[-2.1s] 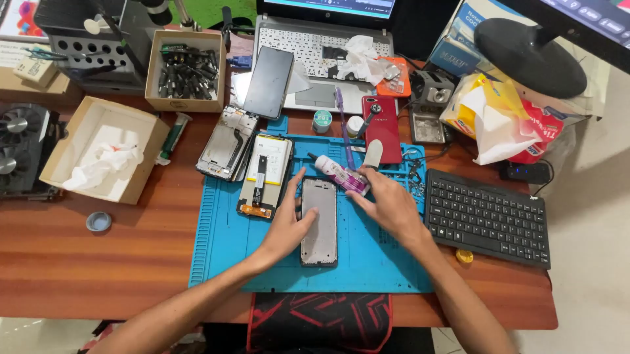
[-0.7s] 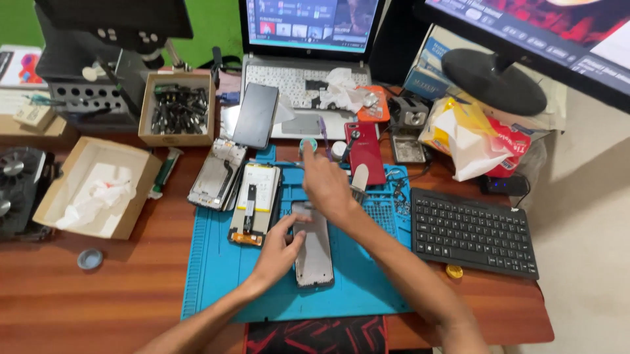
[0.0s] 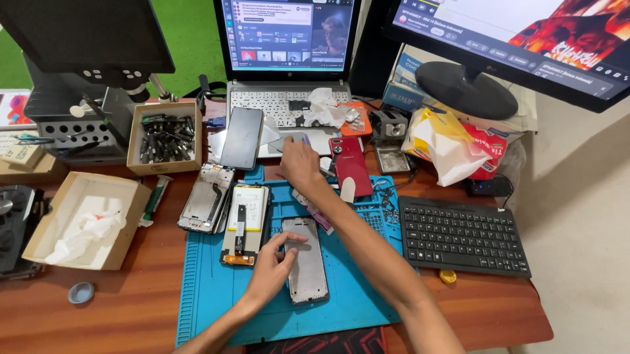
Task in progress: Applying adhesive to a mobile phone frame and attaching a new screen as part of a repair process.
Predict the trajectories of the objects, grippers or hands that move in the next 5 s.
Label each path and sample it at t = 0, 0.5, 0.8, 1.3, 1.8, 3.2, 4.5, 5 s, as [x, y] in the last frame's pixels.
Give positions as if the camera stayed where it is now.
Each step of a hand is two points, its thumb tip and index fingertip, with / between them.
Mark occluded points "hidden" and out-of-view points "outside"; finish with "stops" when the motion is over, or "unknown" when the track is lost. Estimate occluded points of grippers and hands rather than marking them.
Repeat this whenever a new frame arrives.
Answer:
purple and white glue tube: [314, 208] [314, 208] [314, 208] [300, 198] [358, 203] [377, 211] stops
left hand: [295, 248]/[309, 241] [296, 247]/[309, 242] [297, 245]/[307, 239] [286, 247]/[299, 241] [286, 247]/[299, 236] [293, 264]/[322, 246] [290, 259]/[317, 239] [293, 261]/[318, 238]
right hand: [288, 162]/[292, 136] [290, 158]/[288, 151] [269, 153]/[280, 144] [302, 205]/[311, 190] [354, 211]/[367, 204] [325, 246]/[322, 234] [323, 240]/[325, 236] [324, 242]/[326, 240]

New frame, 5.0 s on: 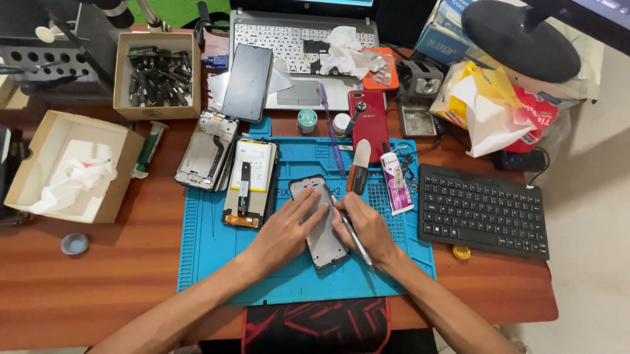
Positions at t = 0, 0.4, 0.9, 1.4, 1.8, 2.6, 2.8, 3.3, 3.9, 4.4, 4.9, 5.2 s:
left hand: [297, 227]/[327, 206] [308, 227]/[330, 205] [311, 225]/[329, 205] [305, 223]/[328, 205] [305, 223]/[327, 205] [301, 228]/[327, 207] [301, 231]/[327, 208] [294, 224]/[327, 207] stops

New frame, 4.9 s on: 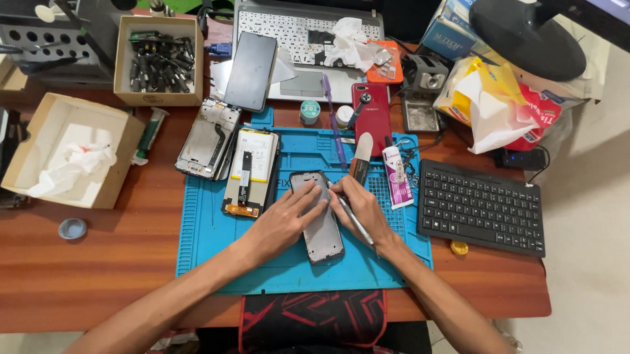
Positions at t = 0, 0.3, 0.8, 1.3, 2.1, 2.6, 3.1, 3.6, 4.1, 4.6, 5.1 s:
silver precision knife: [354, 218] [355, 218] [354, 223] [362, 217] [353, 220] [346, 218] [357, 222] [353, 220] [371, 209] [356, 222] [356, 221]
right hand: [328, 194]/[331, 193] [329, 193]/[332, 193] [329, 195]/[332, 195] [337, 194]/[339, 191] [329, 197]/[332, 195] [323, 194]/[327, 195] [333, 199]/[332, 193] [329, 198]/[332, 195] [342, 185]/[340, 183] [334, 197]/[334, 195] [331, 199]/[334, 195]

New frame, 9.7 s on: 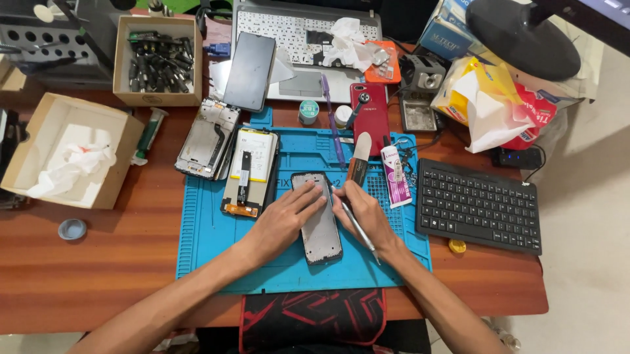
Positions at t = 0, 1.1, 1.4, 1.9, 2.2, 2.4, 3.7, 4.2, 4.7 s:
grey phone frame: [317, 217] [317, 217] [316, 217] [316, 218] [316, 218] [314, 219] [262, 99] [269, 93] [269, 91]
silver precision knife: [357, 225] [356, 226] [352, 223] [356, 225] [354, 223] [320, 175] [309, 94] [313, 87] [309, 87]
left hand: [298, 211]/[327, 197] [297, 212]/[325, 198] [297, 213]/[327, 197] [296, 214]/[326, 199] [298, 211]/[325, 199] [297, 211]/[321, 203] [253, 86]/[269, 90] [259, 81]/[275, 84] [261, 81]/[276, 82]
right hand: [332, 198]/[335, 198] [333, 199]/[335, 198] [330, 197]/[330, 197] [330, 198]/[333, 197] [323, 196]/[325, 188] [297, 156]/[298, 147] [288, 107]/[305, 93] [296, 105]/[307, 92] [293, 102]/[306, 89]

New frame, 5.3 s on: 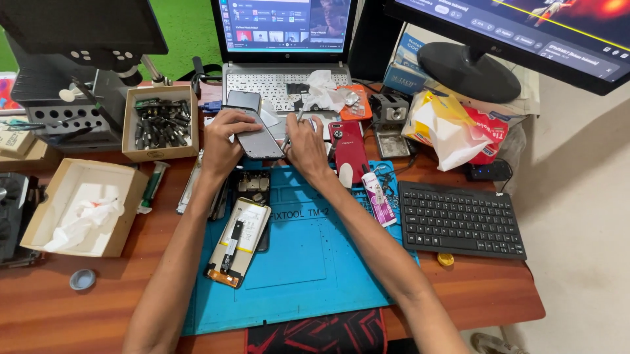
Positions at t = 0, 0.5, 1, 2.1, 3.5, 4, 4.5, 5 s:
grey phone frame: [255, 135] [254, 138] [293, 212] [308, 237] stops
silver precision knife: [292, 130] [285, 149] [345, 238] [343, 228] [343, 234] [342, 235] [337, 233] [271, 189]
phone screen with battery and flex cable: [238, 243] [238, 243] [238, 243] [248, 229] [249, 217] [249, 199] [253, 196] [222, 228]
black phone body with circuit board: [254, 193] [254, 193] [254, 193] [254, 193] [254, 193] [264, 232] [242, 252] [213, 277]
left hand: [249, 126]/[261, 127] [247, 130]/[259, 130] [282, 219]/[302, 203] [268, 238]/[249, 202] [264, 230]/[235, 198] [269, 207]/[238, 180] [272, 206]/[240, 173] [240, 238]/[202, 202]
right hand: [278, 142]/[288, 132] [276, 146]/[282, 138] [319, 212]/[334, 223] [323, 214]/[338, 221] [320, 215]/[336, 226] [320, 216]/[334, 227] [313, 212]/[328, 224] [246, 183]/[260, 182]

